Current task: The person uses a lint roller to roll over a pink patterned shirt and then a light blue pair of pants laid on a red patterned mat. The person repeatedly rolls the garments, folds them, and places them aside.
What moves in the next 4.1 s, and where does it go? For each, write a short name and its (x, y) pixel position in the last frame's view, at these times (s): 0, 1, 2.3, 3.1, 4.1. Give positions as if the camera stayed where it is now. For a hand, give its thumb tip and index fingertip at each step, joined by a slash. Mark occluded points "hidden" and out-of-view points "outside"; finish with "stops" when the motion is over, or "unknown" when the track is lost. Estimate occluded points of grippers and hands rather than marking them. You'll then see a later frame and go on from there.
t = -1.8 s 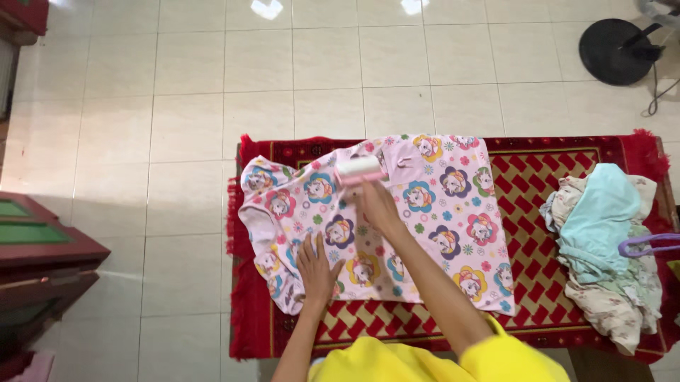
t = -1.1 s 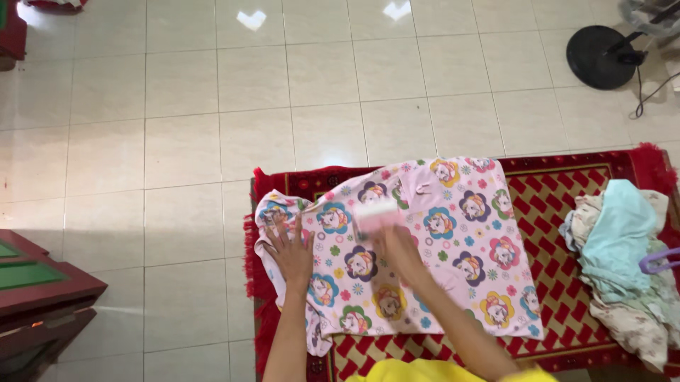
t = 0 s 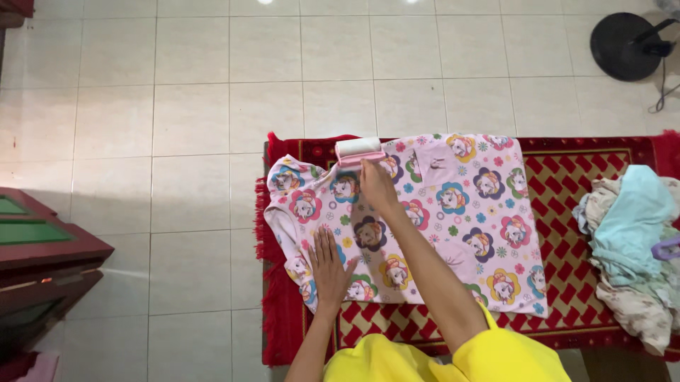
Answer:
pink lint roller: (360, 154) (435, 309) (329, 219) (326, 256) (342, 283)
pink patterned shirt: (414, 223) (414, 223) (418, 218) (421, 227) (417, 238)
left hand: (356, 259)/(326, 233) (331, 298)/(320, 280) (298, 263)/(291, 263) (305, 302)/(289, 289) (289, 291)/(277, 275)
right hand: (363, 173)/(363, 171) (446, 330)/(440, 317) (336, 232)/(334, 231) (335, 280)/(335, 268) (356, 309)/(353, 297)

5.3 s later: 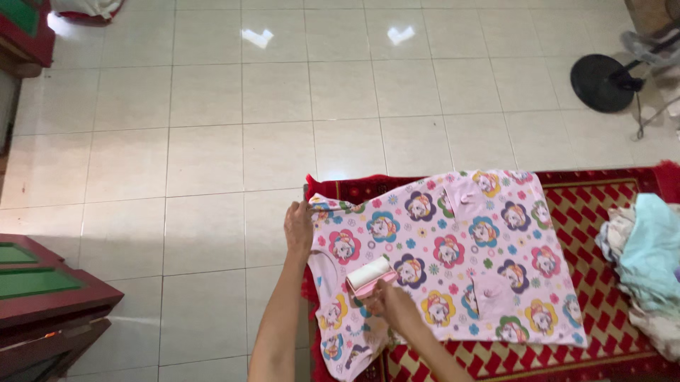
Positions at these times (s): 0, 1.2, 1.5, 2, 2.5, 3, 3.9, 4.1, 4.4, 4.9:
pink lint roller: (372, 277) (389, 278) (358, 194) (398, 273) (354, 267) (453, 277) (492, 310) (593, 315) (495, 299) (498, 250)
left hand: (312, 210)/(311, 208) (361, 288)/(346, 266) (361, 288)/(346, 266) (377, 309)/(359, 284) (338, 311)/(326, 290) (341, 307)/(336, 282) (424, 305)/(418, 279) (430, 305)/(422, 280) (446, 299)/(439, 274) (435, 284)/(421, 260)
right hand: (375, 285)/(376, 289) (396, 295)/(392, 281) (359, 199)/(357, 198) (399, 296)/(396, 298) (377, 269)/(370, 263) (467, 274)/(468, 272) (495, 304)/(502, 309) (586, 300)/(595, 301) (499, 290)/(502, 287) (499, 240)/(501, 247)

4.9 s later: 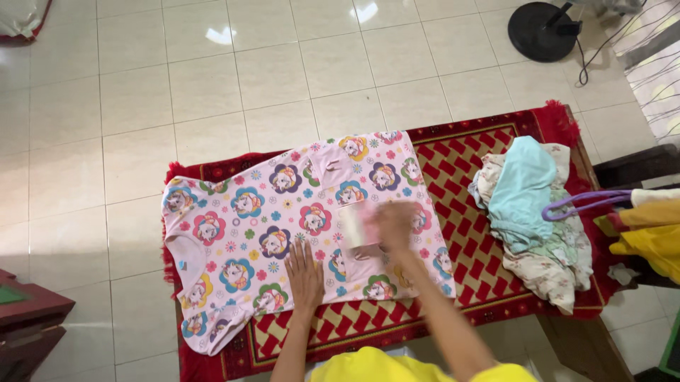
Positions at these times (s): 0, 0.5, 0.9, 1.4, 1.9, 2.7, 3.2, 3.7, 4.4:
pink lint roller: (359, 225) (429, 189) (370, 197) (459, 182) (464, 180) (464, 180) (433, 168) (461, 201) (400, 152)
pink patterned shirt: (310, 228) (310, 228) (310, 228) (310, 228) (310, 228) (319, 249) stops
left hand: (320, 262)/(304, 242) (303, 251)/(288, 231) (308, 243)/(290, 224) (357, 266)/(346, 244) (353, 287)/(352, 277) (371, 280)/(364, 268) (369, 258)/(347, 231) (340, 243)/(331, 223) (343, 224)/(330, 204)
right hand: (372, 215)/(375, 221) (432, 179)/(431, 181) (388, 189)/(388, 195) (440, 220)/(454, 208) (417, 232)/(418, 229) (448, 224)/(464, 214) (438, 197)/(430, 200) (456, 200)/(469, 202) (407, 163)/(412, 164)

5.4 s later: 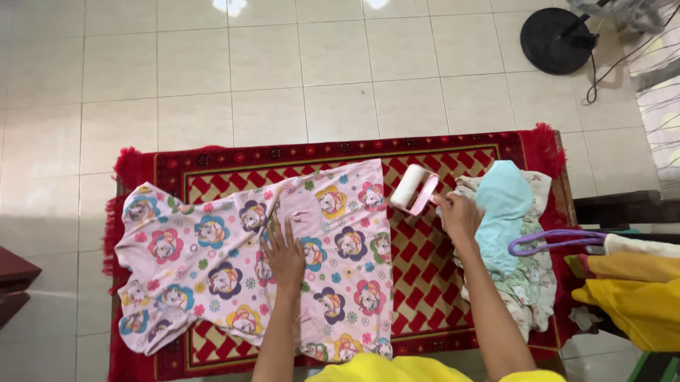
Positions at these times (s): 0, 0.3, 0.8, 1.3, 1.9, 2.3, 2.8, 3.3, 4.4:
pink lint roller: (415, 191) (427, 216) (418, 213) stops
pink patterned shirt: (266, 260) (266, 260) (282, 260) (278, 265) (354, 285) (463, 296) (544, 233) (665, 267) (665, 267)
light blue pants: (501, 209) (501, 209) (501, 209) (501, 209) (501, 209) (501, 209) (501, 209) (495, 216) (349, 285)
left hand: (299, 239)/(288, 218) (321, 273)/(313, 251) (252, 299)/(241, 304) (222, 294)/(229, 284) (268, 268)/(265, 258) outside/(530, 360) (628, 309)/(659, 271) (547, 295)/(558, 249) (300, 278)/(302, 267)
right hand: (434, 199)/(442, 208) (410, 246)/(431, 233) (273, 221)/(271, 190) (284, 230)/(287, 231) (469, 308)/(471, 294) (481, 335)/(489, 317) outside (636, 275)/(658, 265) (426, 301)/(418, 280)

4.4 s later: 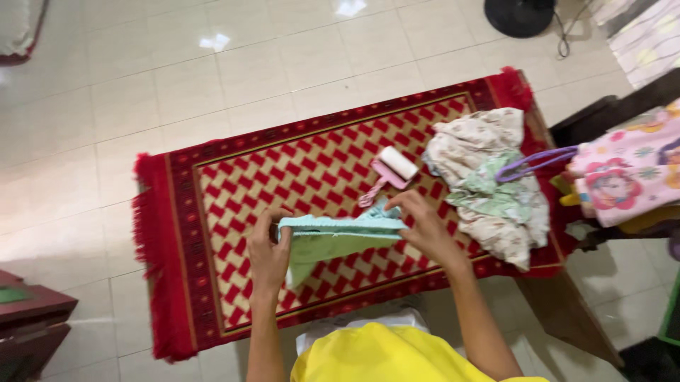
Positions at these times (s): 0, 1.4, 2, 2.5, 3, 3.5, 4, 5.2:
pink lint roller: (393, 171) (393, 171) (393, 171) (393, 171) (393, 171) (393, 171) (393, 171) (320, 209)
light blue pants: (338, 239) (309, 194) (310, 198) (313, 199) (306, 196) (307, 198) (308, 202) (299, 199)
left hand: (286, 224)/(287, 215) (227, 203)/(233, 206) (270, 244)/(264, 248) (260, 248)/(259, 249) (254, 244)/(257, 244) (261, 247)/(259, 246) (262, 252)/(252, 248) (281, 248)/(270, 228)
right hand: (400, 230)/(389, 211) (287, 275)/(279, 249) (373, 228)/(381, 222) (394, 246)/(393, 240) (386, 224)/(385, 223) (383, 239)/(392, 238) (384, 202)/(390, 204) (347, 212)/(350, 213)

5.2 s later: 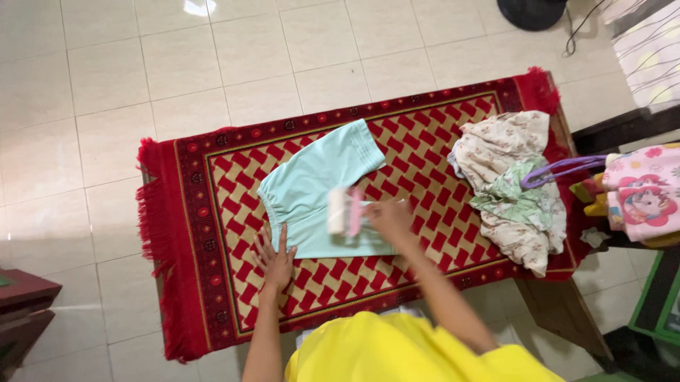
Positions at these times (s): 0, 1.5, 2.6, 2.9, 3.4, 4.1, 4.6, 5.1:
pink lint roller: (346, 212) (378, 233) (320, 225) (395, 181) (397, 154) (360, 123) (305, 187) (311, 186)
left hand: (296, 247)/(285, 226) (271, 251)/(267, 233) (286, 234)/(272, 212) (283, 221)/(269, 200) (277, 209)/(263, 190) (273, 206)/(257, 189) (278, 238)/(251, 227) (280, 232)/(270, 208)
right hand: (369, 213)/(370, 214) (392, 234)/(401, 233) (338, 222)/(345, 223) (406, 188)/(423, 193) (405, 152)/(414, 150) (375, 124)/(386, 128) (324, 185)/(329, 183) (329, 183)/(337, 181)

